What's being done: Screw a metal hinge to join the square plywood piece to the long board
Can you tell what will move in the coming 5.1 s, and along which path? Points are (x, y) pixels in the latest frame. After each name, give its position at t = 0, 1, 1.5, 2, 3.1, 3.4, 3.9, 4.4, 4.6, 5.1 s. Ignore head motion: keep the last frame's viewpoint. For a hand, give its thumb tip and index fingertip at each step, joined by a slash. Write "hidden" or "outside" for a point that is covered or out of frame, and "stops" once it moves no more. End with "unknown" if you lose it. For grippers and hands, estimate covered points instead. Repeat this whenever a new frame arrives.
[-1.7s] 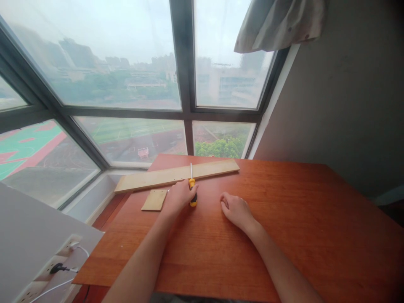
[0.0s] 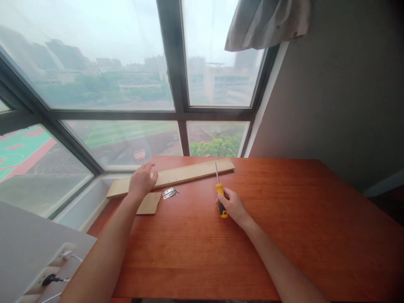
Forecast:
yellow and black screwdriver: (220, 192) (223, 188) (225, 188) (224, 189) (225, 187) (225, 188) (225, 188) (226, 186) (227, 186) (229, 185)
long wooden board: (173, 177) (206, 176) (218, 185) stops
square plywood piece: (149, 204) (149, 204) (149, 204) (149, 204) (147, 202) (147, 202) (157, 209) (194, 211) (198, 212) (197, 214)
metal hinge: (169, 193) (169, 193) (169, 193) (169, 193) (169, 193) (166, 204) (178, 203) (214, 209) (218, 209) (220, 214)
left hand: (156, 172)/(156, 165) (191, 174)/(190, 173) (200, 180)/(198, 178) (200, 183)/(198, 181) (163, 206)/(163, 198) (167, 210)/(165, 202) (186, 218)/(181, 203) (224, 234)/(218, 213) (230, 237)/(222, 213) (237, 244)/(226, 216)
right hand: (218, 193)/(218, 198) (220, 189)/(220, 193) (222, 189)/(221, 192) (221, 189)/(220, 193) (223, 188)/(222, 192) (223, 188)/(222, 193) (223, 187)/(222, 192) (223, 188)/(223, 192) (224, 187)/(224, 191) (226, 185)/(226, 190)

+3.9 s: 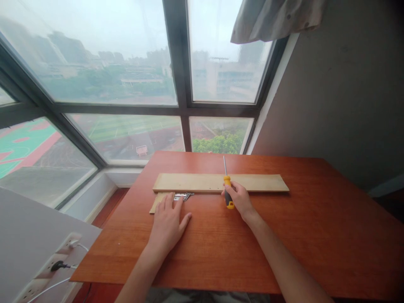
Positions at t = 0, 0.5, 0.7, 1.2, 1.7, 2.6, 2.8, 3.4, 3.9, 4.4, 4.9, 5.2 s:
square plywood piece: (160, 203) (196, 206) (199, 207) (199, 209) (203, 204) (202, 205) (200, 205) (197, 205) (194, 204) stops
metal hinge: (181, 197) (216, 203) (220, 205) (222, 209) (224, 210) (224, 210) (224, 210) (224, 210) (224, 211) (222, 209) (218, 188) (219, 187)
left hand: (188, 212)/(183, 198) (225, 228)/(219, 208) (231, 231)/(223, 209) (237, 238)/(227, 212) (225, 226)/(218, 206) (232, 218)/(232, 208) (224, 214)/(227, 207) (211, 210)/(214, 206) (221, 211)/(220, 215) (216, 210)/(217, 214) (215, 191)/(214, 194) (215, 190)/(213, 193)

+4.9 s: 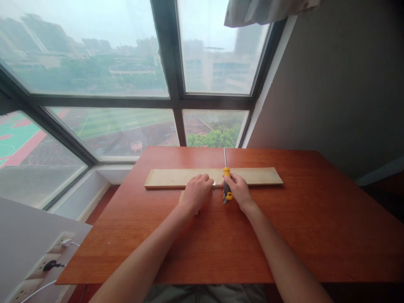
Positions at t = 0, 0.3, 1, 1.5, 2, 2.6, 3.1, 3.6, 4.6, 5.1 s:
yellow and black screwdriver: (227, 174) (227, 174) (227, 175) (237, 167) (235, 170) stops
left hand: (209, 186)/(209, 189) (210, 185)/(208, 188) (207, 185)/(208, 186) (224, 202)/(225, 202) (226, 203)/(226, 204) (225, 205)/(224, 207) (217, 200)/(220, 202) (219, 202)/(221, 204) (229, 212)/(229, 212) (227, 214)/(229, 215)
right hand: (224, 176)/(224, 180) (224, 175)/(224, 180) (224, 176)/(224, 180) (234, 174)/(233, 169) (235, 179)/(234, 174) stops

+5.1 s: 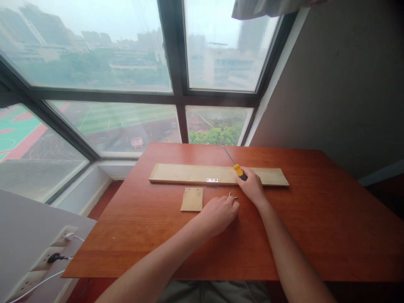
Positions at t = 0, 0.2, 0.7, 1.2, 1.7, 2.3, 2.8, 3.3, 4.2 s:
left hand: (231, 211)/(233, 213) (230, 212)/(231, 213) (230, 211)/(230, 213) (217, 188)/(220, 192) (212, 175)/(215, 179) (214, 176)/(218, 177) (212, 173)/(213, 174) (210, 177)/(213, 179) (198, 195)/(199, 172)

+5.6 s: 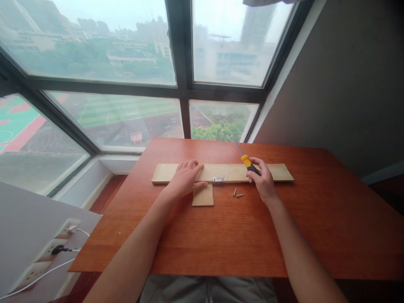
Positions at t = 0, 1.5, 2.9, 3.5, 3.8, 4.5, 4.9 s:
yellow and black screwdriver: (246, 160) (217, 157) stops
left hand: (207, 184)/(205, 169) (203, 174)/(203, 167) (204, 184)/(206, 167) stops
right hand: (249, 171)/(249, 161) (215, 149)/(214, 144) (216, 146)/(215, 147) (217, 148)/(210, 148) (214, 141)/(219, 142) (222, 146)/(216, 142) (220, 147)/(215, 145)

